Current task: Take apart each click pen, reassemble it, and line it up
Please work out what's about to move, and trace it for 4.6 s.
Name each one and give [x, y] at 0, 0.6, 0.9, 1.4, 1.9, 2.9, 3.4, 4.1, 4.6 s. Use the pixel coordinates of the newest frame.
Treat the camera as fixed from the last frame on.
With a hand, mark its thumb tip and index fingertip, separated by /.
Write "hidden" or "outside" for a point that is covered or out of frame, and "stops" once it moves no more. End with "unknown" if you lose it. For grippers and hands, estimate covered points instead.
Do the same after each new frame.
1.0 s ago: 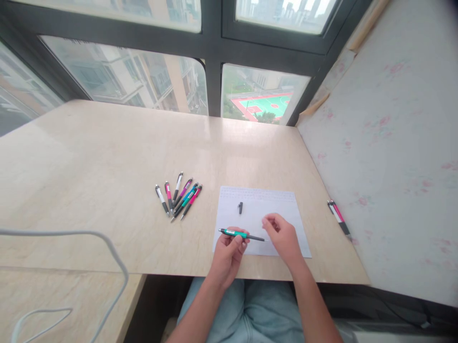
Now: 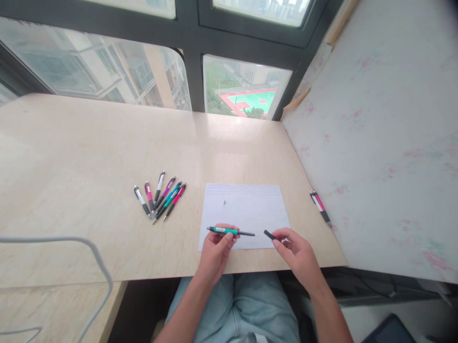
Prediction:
black rubber pen grip: [270, 234] [268, 238] [263, 238] [246, 238] hidden hidden hidden hidden hidden
silver pen tip cone: [225, 202] [225, 202] [225, 202] [225, 202] [225, 202] [261, 233] [258, 235] [261, 238] hidden
right hand: [275, 240]/[272, 237] [275, 241]/[270, 238] [271, 241]/[265, 239] [252, 239]/[249, 243] [230, 206]/[227, 199] [262, 235]/[259, 234] [261, 237]/[258, 236] [261, 228]/[256, 228] [260, 234]/[258, 244]

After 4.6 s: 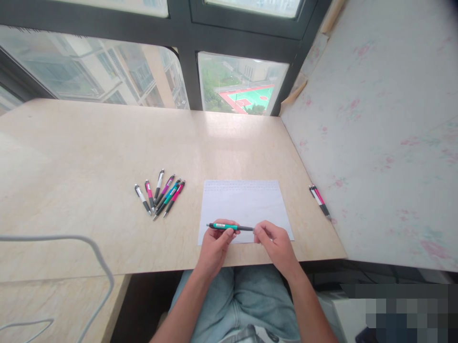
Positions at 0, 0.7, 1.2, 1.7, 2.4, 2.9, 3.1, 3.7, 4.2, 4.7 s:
green click pen: [231, 227] [228, 225] [229, 228] [228, 228] [228, 227] [257, 213] [305, 205] [315, 200] stops
left hand: [233, 228]/[232, 224] [232, 227]/[231, 223] [232, 229]/[232, 225] [233, 229]/[233, 226] [232, 228]/[231, 222] [239, 230]/[235, 217] [238, 228]/[235, 220] [233, 225]/[235, 222] [233, 230]/[234, 225] [174, 209]/[176, 203]
right hand: [256, 227]/[255, 237] [253, 229]/[251, 230] [254, 228]/[255, 242] [251, 230]/[249, 232] [249, 236]/[249, 247] [269, 225]/[266, 225] [311, 216]/[310, 216] [321, 212]/[321, 208] [319, 214]/[320, 208] [278, 219]/[276, 215]

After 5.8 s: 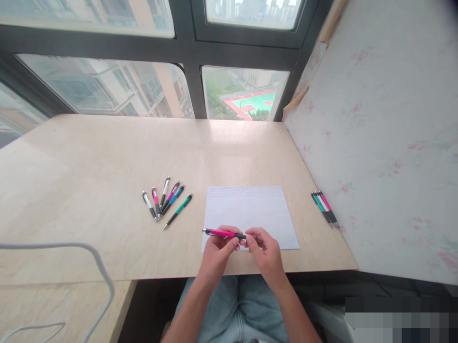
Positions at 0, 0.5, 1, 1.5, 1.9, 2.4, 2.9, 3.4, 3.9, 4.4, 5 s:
silver pen tip cone: hidden hidden hidden hidden [252, 236] [246, 236] [237, 233] [233, 233] [231, 209] [231, 204] [231, 204]
left hand: [239, 239]/[238, 233] [233, 239]/[233, 235] [236, 238]/[236, 237] [234, 236]/[234, 234] [235, 236]/[233, 233] [232, 234]/[231, 231] [230, 234]/[229, 232] stops
right hand: [248, 237]/[245, 236] [254, 233]/[254, 250] [254, 233]/[256, 254] [254, 237]/[251, 239] [256, 237]/[254, 239] [253, 235]/[251, 235] [252, 237]/[249, 241] [248, 234]/[246, 235] [242, 211]/[239, 211] [243, 212]/[238, 206] [262, 231]/[260, 229]

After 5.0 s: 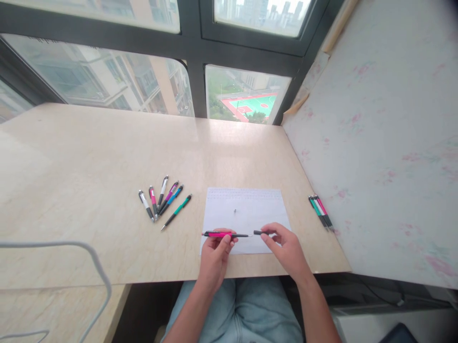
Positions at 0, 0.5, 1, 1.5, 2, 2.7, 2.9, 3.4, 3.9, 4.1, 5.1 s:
pink click pen: [225, 234] [224, 235] [225, 235] [225, 235] [228, 237] stops
black rubber pen grip: [259, 232] [241, 209] [237, 210] stops
left hand: [230, 235]/[228, 232] [230, 234]/[228, 232] [230, 235]/[229, 232] [230, 235]/[229, 233] [235, 238]/[235, 235] [235, 238]/[234, 237] [236, 239]/[236, 238] [238, 239]/[238, 239] [235, 237]/[235, 237] stops
right hand: [263, 234]/[260, 232] [245, 212]/[242, 211] [238, 212]/[233, 210] [236, 205]/[231, 206] [254, 225]/[245, 231] [251, 236]/[250, 253] [252, 239]/[251, 254] [252, 244]/[249, 254] [249, 246]/[245, 247] [250, 241]/[248, 244] [251, 238]/[250, 249]

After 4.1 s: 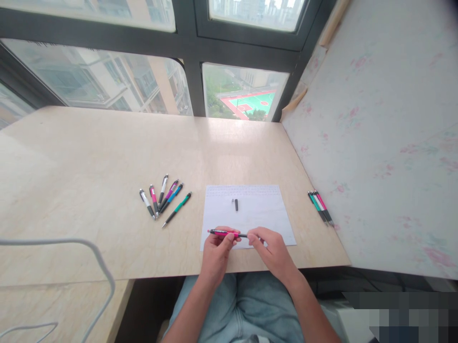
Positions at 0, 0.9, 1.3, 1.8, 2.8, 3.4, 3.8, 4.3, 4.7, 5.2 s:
pink click pen: [229, 233] [229, 234] [229, 233] [229, 234] [224, 232] [222, 232] [222, 232] [219, 231] [219, 231] [223, 232]
black lower pen barrel: hidden hidden hidden hidden [248, 233] [255, 234] [253, 235] [261, 223] [246, 202] [241, 206]
left hand: [234, 233]/[233, 232] [233, 233]/[232, 232] [232, 232]/[231, 232] [232, 233]/[231, 232] [229, 232]/[229, 231] [225, 231]/[225, 230] [225, 232]/[225, 231] [222, 231]/[222, 229] [223, 231]/[223, 229] [229, 231]/[228, 230]
right hand: [249, 237]/[247, 239] [250, 234]/[250, 244] [249, 235]/[247, 233] [249, 236]/[247, 238] [255, 237]/[252, 237] [262, 237]/[260, 236] [261, 238]/[258, 237] [266, 226]/[264, 223] [248, 206]/[245, 201] [256, 222]/[248, 225]

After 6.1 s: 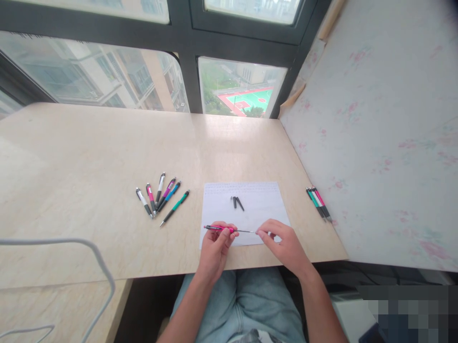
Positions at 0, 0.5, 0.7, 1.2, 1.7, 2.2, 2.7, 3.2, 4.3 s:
pink click pen: [223, 229] [223, 229] [223, 229] [224, 228] [224, 228] [224, 229] [231, 232] [230, 231] [234, 232]
small pen spring: [255, 232] [246, 202] [247, 199] [247, 199] hidden hidden hidden hidden hidden
thin ink refill: [244, 232] [243, 230] [243, 231] [260, 231] [250, 203] [246, 205] stops
left hand: [230, 229]/[227, 227] [229, 229]/[227, 228] [230, 230]/[228, 228] [232, 229]/[230, 228] [232, 229]/[231, 227] [233, 230]/[232, 228] [241, 232]/[235, 230] [241, 233]/[234, 229] [241, 234]/[237, 231]
right hand: [262, 233]/[258, 239] [247, 203]/[244, 208] [250, 206]/[246, 212] [270, 232]/[267, 237] [257, 210]/[254, 212] [246, 218]/[242, 219] [246, 230]/[241, 233] [243, 234]/[240, 234] [244, 230]/[240, 235]

